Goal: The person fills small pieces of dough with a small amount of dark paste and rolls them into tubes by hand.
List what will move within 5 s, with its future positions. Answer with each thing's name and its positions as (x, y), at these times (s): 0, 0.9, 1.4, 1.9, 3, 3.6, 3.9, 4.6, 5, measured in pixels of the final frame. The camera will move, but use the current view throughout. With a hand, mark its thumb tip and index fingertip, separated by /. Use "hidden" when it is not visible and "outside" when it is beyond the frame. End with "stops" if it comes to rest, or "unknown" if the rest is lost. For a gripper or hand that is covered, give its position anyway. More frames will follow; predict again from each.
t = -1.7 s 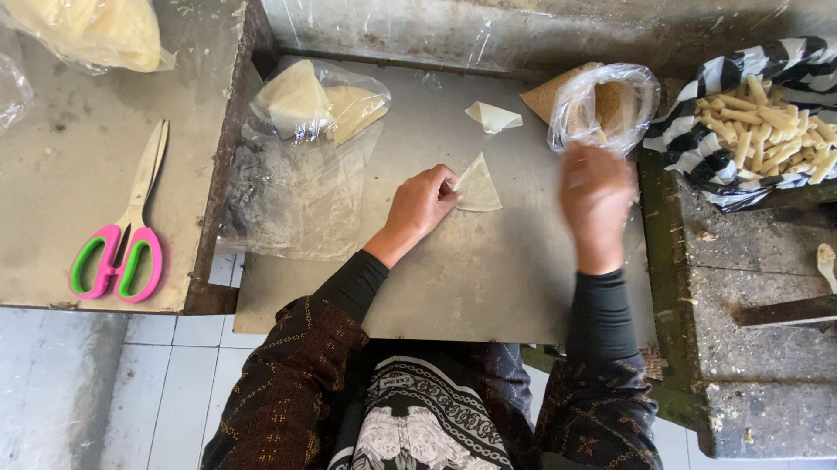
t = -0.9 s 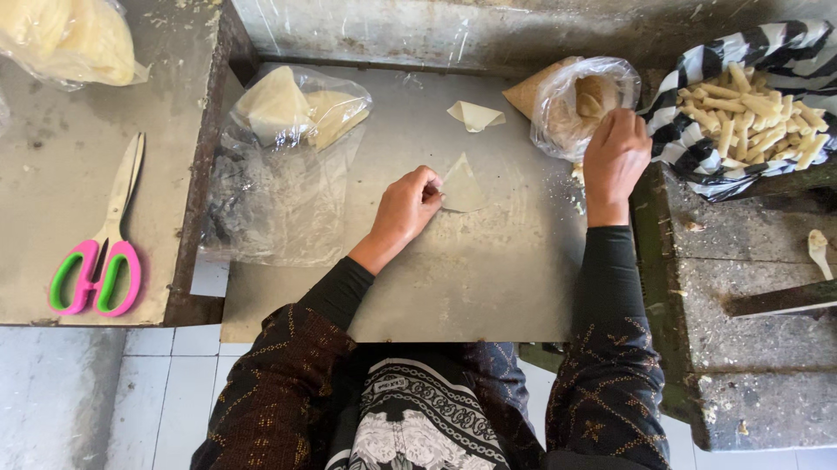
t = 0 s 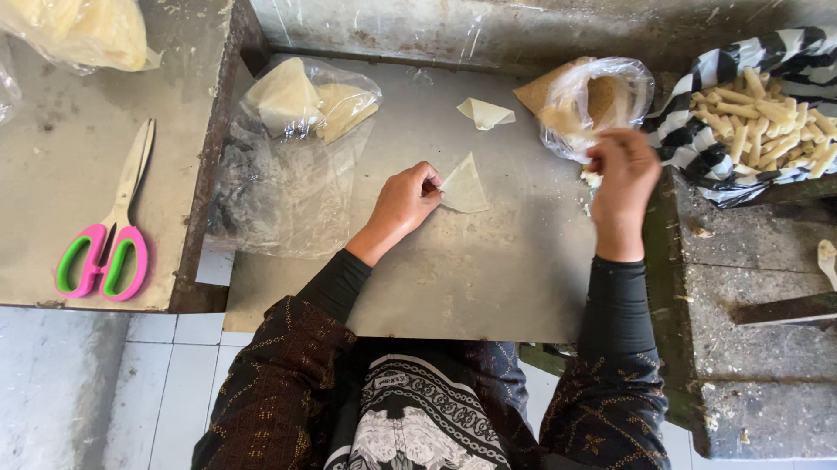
small pale plastic spoon: (585, 138) (477, 186) (514, 164) hidden hidden hidden hidden hidden hidden
left hand: (441, 194)/(434, 183) (440, 193)/(435, 185) (441, 187)/(435, 181) (443, 186)/(441, 179) (449, 199)/(448, 192) (451, 198)/(451, 190) (454, 204)/(454, 195) (453, 214)/(451, 198) (456, 199)/(454, 190)
right hand: (605, 145)/(600, 138) (511, 191)/(508, 188) (553, 173)/(551, 168) (626, 134)/(653, 118) (478, 197)/(477, 190) (466, 204)/(469, 195) (467, 214)/(466, 200) (468, 198)/(466, 193) (473, 201)/(471, 193)

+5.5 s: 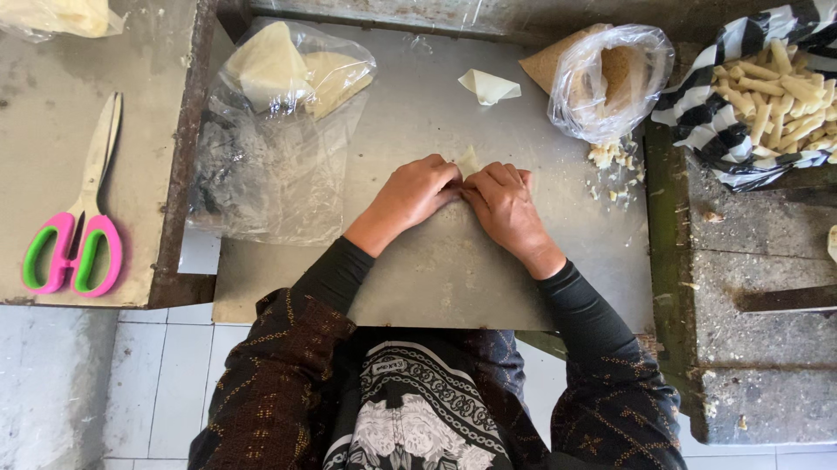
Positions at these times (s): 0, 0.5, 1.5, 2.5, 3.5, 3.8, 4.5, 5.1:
thin triangular dough wrapper: (464, 172) (463, 175) (461, 174) (457, 155) hidden hidden hidden hidden
thin triangular dough wrapper: (489, 87) (489, 87) (489, 87) (489, 87) (489, 87) (489, 87) (477, 86) (474, 177)
left hand: (457, 196)/(451, 185) (459, 183)/(451, 175) (455, 171)/(446, 167) (440, 153)/(439, 142) (439, 152)/(440, 141) (440, 155)/(440, 145) (441, 155)/(440, 145) (429, 142)/(428, 134)
right hand: (468, 193)/(469, 186) (468, 189)/(471, 183) (474, 178)/(474, 172) (455, 175)/(465, 135) outside (547, 104)/(545, 99) (497, 99)/(497, 96) (494, 145)/(497, 142)

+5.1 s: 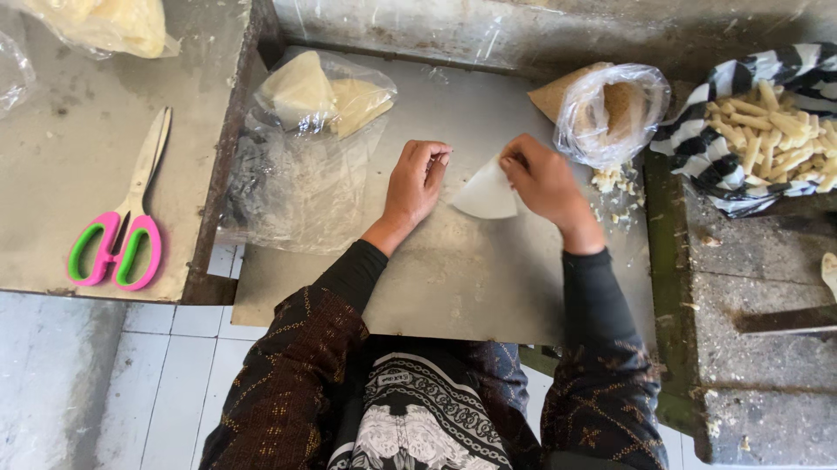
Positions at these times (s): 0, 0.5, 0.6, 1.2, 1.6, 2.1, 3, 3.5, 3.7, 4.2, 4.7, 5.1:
thin triangular dough wrapper: (488, 193) (489, 185) (490, 185) (490, 185) (487, 186) (468, 190) stops
small pale plastic spoon: hidden hidden hidden (610, 120) (616, 119) (639, 111) (481, 192) (491, 190) (526, 165) hidden hidden hidden
left hand: (446, 160)/(445, 152) (465, 194)/(454, 182) (465, 194)/(454, 184) (461, 194)/(454, 185) (463, 190)/(457, 186) (440, 186)/(436, 182) (441, 190)/(438, 185) (440, 188)/(437, 181) (440, 184)/(436, 176) (443, 180)/(442, 174) (451, 188)/(449, 176) (454, 194)/(450, 184)
right hand: (507, 164)/(509, 162) (517, 146)/(519, 136) (541, 136)/(542, 128) (610, 134)/(619, 126) (647, 125)/(637, 128) (668, 135)/(658, 132) (518, 203)/(514, 198) (523, 199)/(520, 195) (564, 186)/(559, 183) (629, 143)/(652, 127) (497, 207)/(495, 194) (482, 204)/(480, 193)

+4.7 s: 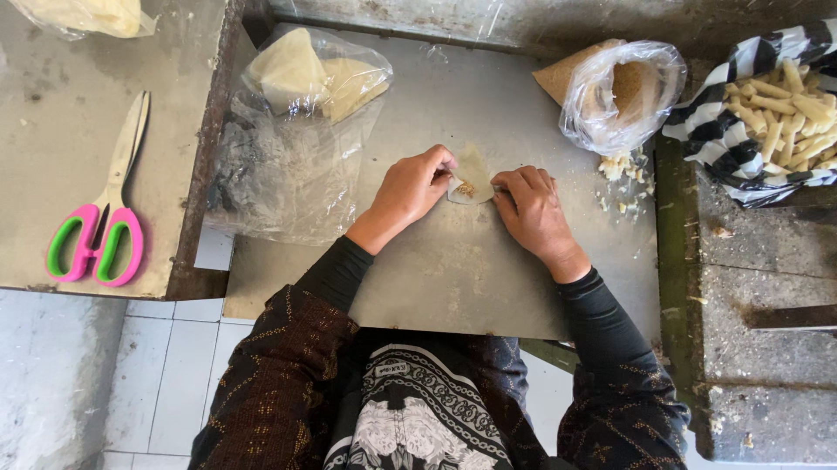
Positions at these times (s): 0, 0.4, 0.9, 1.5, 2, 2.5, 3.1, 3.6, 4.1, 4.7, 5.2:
thin triangular dough wrapper: (469, 180) (466, 177) (466, 169) (465, 171) (464, 173) (462, 185) (465, 182) (463, 183) (464, 178) (462, 172) (459, 163)
left hand: (450, 175)/(448, 162) (453, 181)/(449, 170) (455, 183)/(451, 171) (457, 201)/(455, 185) (457, 199)/(456, 183) (457, 185)/(456, 174) (461, 196)/(456, 185) (460, 184)/(454, 177) (458, 175)/(453, 172) (457, 167)/(454, 164) (452, 154)/(449, 151)
right hand: (499, 195)/(496, 181) (483, 191)/(481, 180) (470, 193)/(471, 180) (471, 197)/(472, 185) (471, 192)/(471, 183) (474, 189)/(473, 183) (467, 194)/(469, 188) (468, 188)/(471, 182) (467, 183)/(471, 177) (470, 176)/(470, 171) (471, 181)/(472, 153)

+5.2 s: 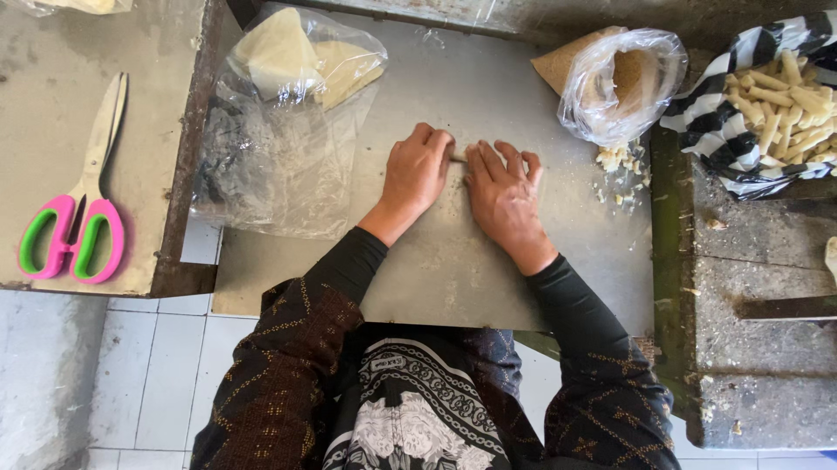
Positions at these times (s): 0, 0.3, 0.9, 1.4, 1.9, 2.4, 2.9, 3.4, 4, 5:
thin triangular dough wrapper: (458, 157) (460, 140) (467, 138) hidden hidden hidden hidden hidden hidden hidden
left hand: (451, 147)/(447, 144) (445, 142)/(443, 136) (428, 122)/(428, 107) (421, 123)/(417, 105) (431, 127)/(428, 112) (426, 149)/(423, 136) (281, 246)/(272, 236) (265, 237)/(268, 205) (315, 161)/(316, 152) (339, 79)/(332, 47)
right hand: (469, 175)/(471, 146) (461, 158)/(471, 119) (474, 144)/(476, 131) (690, 102)/(672, 108) (640, 128)/(651, 117) (429, 224)/(429, 215) (430, 221)/(432, 215) (433, 219)/(436, 213) (435, 223)/(439, 219) (440, 218)/(444, 212)

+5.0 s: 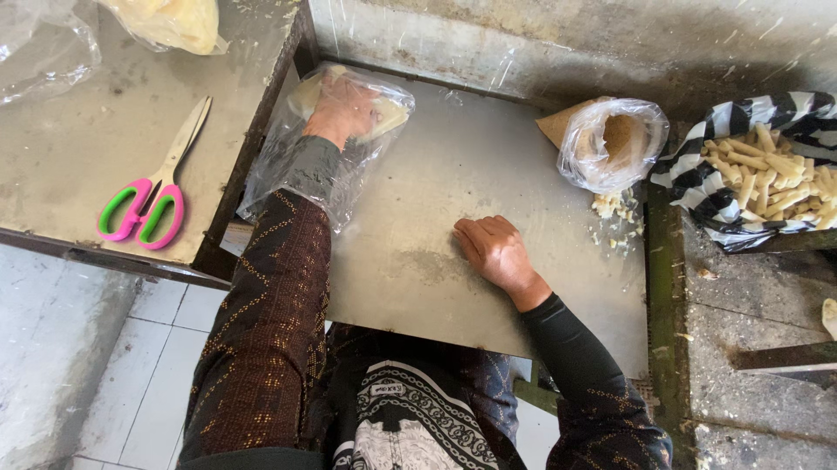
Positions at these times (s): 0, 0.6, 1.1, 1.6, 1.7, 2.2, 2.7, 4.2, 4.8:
stack of fan-shaped dough wrappers: (381, 115) (378, 118) (372, 99) (285, 290) (264, 308) (397, 101) (444, 213) (426, 217) (426, 217)
clear plastic bag of dough wrappers: (327, 144) (324, 144) (316, 137) (337, 161) stops
left hand: (380, 118)/(377, 94) (376, 122)/(373, 102) (375, 99)/(368, 83) (281, 299)/(278, 277) (253, 312)/(264, 293) (397, 97)/(401, 94) (446, 209)/(444, 199) (286, 233)/(270, 203) (313, 155)/(301, 128)
right hand: (457, 231)/(461, 226) (460, 230)/(463, 226) (461, 231)/(464, 226) (460, 230)/(463, 227) (460, 230)/(463, 226) (463, 229)/(467, 225) (472, 221)/(476, 216) stops

